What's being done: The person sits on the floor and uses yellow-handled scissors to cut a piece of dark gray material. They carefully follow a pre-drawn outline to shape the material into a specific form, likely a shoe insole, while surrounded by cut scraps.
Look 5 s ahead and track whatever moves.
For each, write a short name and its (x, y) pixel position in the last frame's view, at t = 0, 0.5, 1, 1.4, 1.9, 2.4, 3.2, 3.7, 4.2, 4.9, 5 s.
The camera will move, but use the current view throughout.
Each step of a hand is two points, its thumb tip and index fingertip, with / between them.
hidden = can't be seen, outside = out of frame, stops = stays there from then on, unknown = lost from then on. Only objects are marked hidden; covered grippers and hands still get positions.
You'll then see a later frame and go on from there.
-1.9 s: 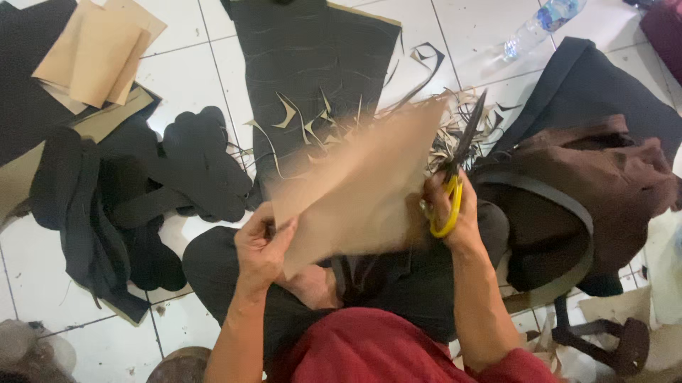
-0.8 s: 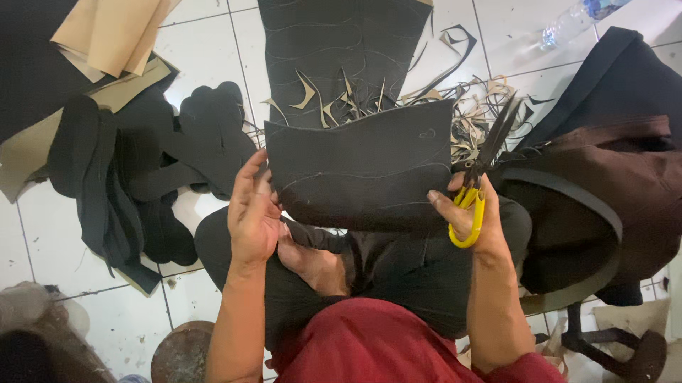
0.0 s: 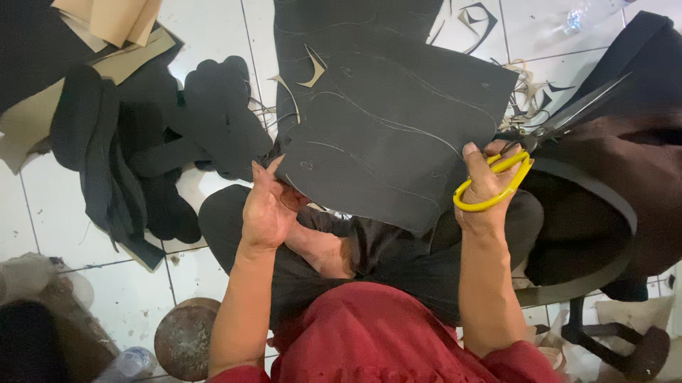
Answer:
yellow-handled scissors: (522, 152) (466, 171) (467, 163) (412, 221) (388, 236) (388, 236) (386, 235) (381, 236) (381, 240) (383, 243) (386, 244)
dark gray insole material: (389, 128) (360, 186) (343, 184) (263, 83) (274, 91) (291, 102) (306, 114) (311, 130) (312, 136) (326, 146) (331, 149)
left hand: (253, 171)/(297, 156) (236, 169)/(286, 177) (321, 219)/(341, 188) (309, 161)/(280, 115) (321, 161)/(284, 108) (333, 176)/(305, 120) (346, 190)/(325, 137) (326, 178)/(306, 134) (330, 181)/(315, 140) (311, 157)/(285, 116) (313, 163)/(293, 126)
right hand: (471, 147)/(488, 149) (437, 194)/(444, 177) (440, 152)/(452, 144) (400, 229)/(392, 222) (382, 252)/(372, 245) (379, 242)/(387, 247) (373, 234)/(380, 243) (373, 242)/(362, 230) (371, 245)/(368, 245) (371, 263)/(380, 243) (375, 261)/(382, 244)

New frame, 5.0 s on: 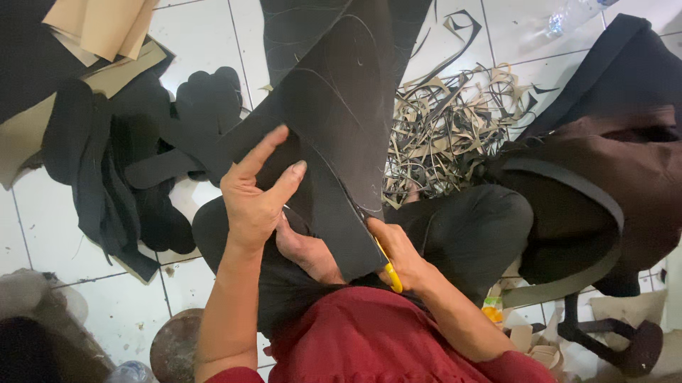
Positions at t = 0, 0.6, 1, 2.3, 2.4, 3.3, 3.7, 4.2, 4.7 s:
yellow-handled scissors: (379, 247) (385, 245) (379, 237) (371, 217) (372, 216) (366, 227) stops
dark gray insole material: (320, 154) (308, 180) (301, 188) (317, 224) (317, 223) (264, 123) (282, 134) (285, 131) (287, 128)
tan-backed sheet offcut: hidden hidden hidden (331, 97) (336, 98) (371, 185) stops
left hand: (303, 168)/(281, 133) (311, 177)/(279, 131) (305, 183)/(277, 135) (329, 218)/(333, 183) (327, 220)/(333, 186) (315, 183)/(292, 147) (330, 191)/(307, 150) (332, 191)/(312, 150) (329, 189)/(313, 143)
right hand: (369, 264)/(375, 246) (368, 262)/(371, 245) (372, 237)/(380, 245) (366, 228)/(366, 229) (366, 220)/(364, 228) (361, 243)/(346, 233) (361, 242)/(354, 240) (363, 239)/(365, 249) (352, 238)/(357, 233)

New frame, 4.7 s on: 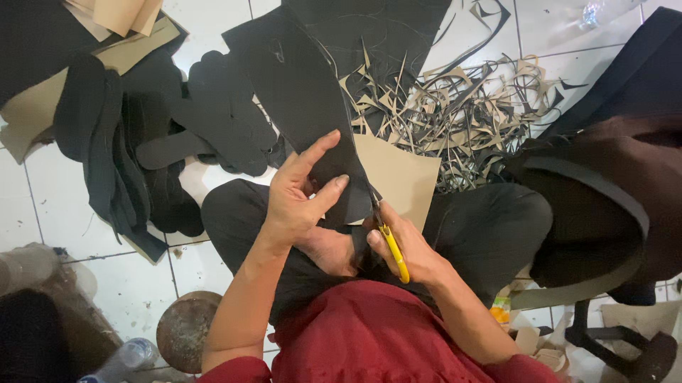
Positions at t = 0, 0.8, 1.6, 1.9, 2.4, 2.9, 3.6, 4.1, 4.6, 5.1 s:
yellow-handled scissors: (384, 226) (394, 239) (398, 225) (396, 217) (397, 215) (395, 209) (394, 215) (397, 217) (401, 209) (401, 207)
dark gray insole material: (306, 115) (324, 148) (347, 174) (346, 173) (359, 200) (349, 195) (358, 198) (346, 202) (352, 214) (347, 222)
left hand: (346, 181)/(332, 132) (343, 181)/(335, 134) (359, 202)/(355, 153) (346, 195)/(338, 148) (354, 190)/(339, 145) (342, 183)/(324, 139) (350, 187)/(336, 145) (344, 193)/(332, 148) (356, 207)/(358, 163) (351, 214)/(361, 173)
right hand: (365, 232)/(370, 227) (378, 242)/(378, 200) (375, 240)/(367, 205) (390, 215)/(377, 217) (389, 219)/(376, 198) (390, 219)/(375, 203) (391, 222)/(380, 213) (387, 220)/(391, 225) (387, 216)/(393, 212) (386, 216)/(393, 209)

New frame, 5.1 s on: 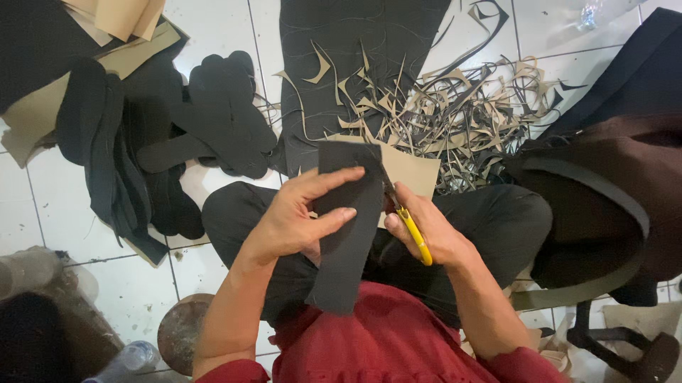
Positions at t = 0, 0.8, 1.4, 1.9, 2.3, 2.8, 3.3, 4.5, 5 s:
yellow-handled scissors: (400, 209) (409, 214) (398, 204) (418, 170) (381, 208) (385, 205) (389, 209) (381, 219) (385, 214)
dark gray insole material: (345, 223) (322, 235) (318, 257) (325, 160) (298, 148) (300, 148) (299, 149) (264, 118) (268, 115)
left hand: (349, 216)/(359, 175) (334, 223)/(351, 187) (346, 240)/(366, 234) (361, 210)/(358, 168) (358, 178)/(338, 150) (357, 175)/(342, 148) (356, 177)/(339, 149) (321, 165)/(285, 131) (332, 176)/(298, 139)
right hand: (385, 218)/(392, 211) (400, 219)/(410, 223) (383, 226)/(380, 217) (381, 187)/(380, 188) (375, 219)/(353, 206) (373, 215)/(356, 209) (378, 210)/(370, 219) (372, 228)/(371, 233) (376, 219)/(369, 220)

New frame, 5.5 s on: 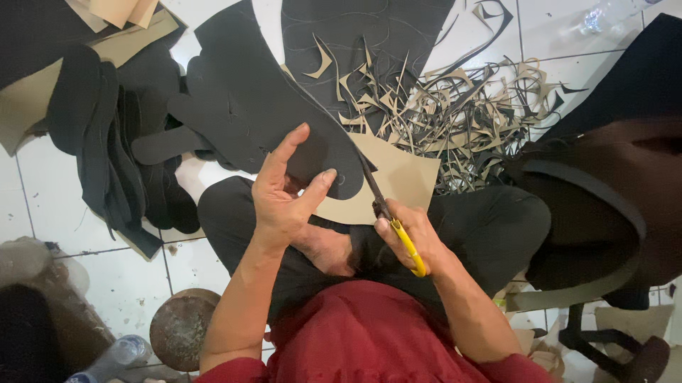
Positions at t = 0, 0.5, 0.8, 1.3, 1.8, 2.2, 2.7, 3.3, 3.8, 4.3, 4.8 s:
yellow-handled scissors: (389, 216) (392, 211) (392, 211) (380, 218) (380, 217) (380, 217) (384, 219) (397, 227) (402, 253) hidden hidden
dark gray insole material: (279, 106) (303, 119) (306, 123) (290, 132) (308, 140) (311, 143) (317, 151) (345, 179) (348, 186) (356, 198) (362, 204)
left hand: (331, 177)/(301, 133) (339, 191)/(320, 147) (339, 198)/(322, 150) (315, 162)/(294, 115) (328, 173)/(308, 125) (332, 177)/(314, 128) (336, 181)/(317, 130) (340, 176)/(331, 128) (342, 181)/(327, 134) (345, 174)/(332, 134) (355, 183)/(337, 136)
right hand: (382, 222)/(384, 228) (380, 214)/(379, 216) (383, 217)/(387, 224) (372, 232)/(380, 232) (367, 230)/(374, 224) (368, 229)/(375, 223) (374, 221)/(379, 227) (371, 226)/(351, 207) (371, 231)/(369, 232) (368, 244)/(365, 212) (365, 233)/(370, 230)

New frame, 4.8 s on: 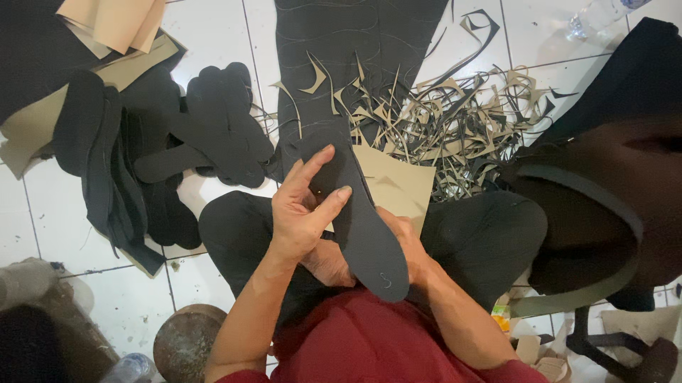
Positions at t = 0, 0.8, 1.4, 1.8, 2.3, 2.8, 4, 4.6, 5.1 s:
yellow-handled scissors: hidden (385, 218) (393, 213) (396, 215) (402, 216) (409, 214) (388, 211) stops
dark gray insole material: (354, 213) (357, 225) (348, 230) (332, 234) (318, 238) (317, 237) (316, 149) (315, 153) (308, 143)
left hand: (347, 192)/(327, 148) (354, 209)/(345, 169) (352, 213)/(351, 172) (340, 213)/(345, 172) (332, 220)/(343, 182) (330, 219)/(342, 199) (370, 177)/(346, 142) (374, 183)/(352, 148) (365, 176)/(343, 140)
right hand: (361, 241)/(366, 239) (375, 219)/(372, 218) (385, 219)/(383, 222) (386, 219)/(392, 224) (396, 223)/(408, 228) (403, 226)/(415, 230) (377, 221)/(364, 195) (381, 219)/(370, 209) (386, 214)/(377, 219)

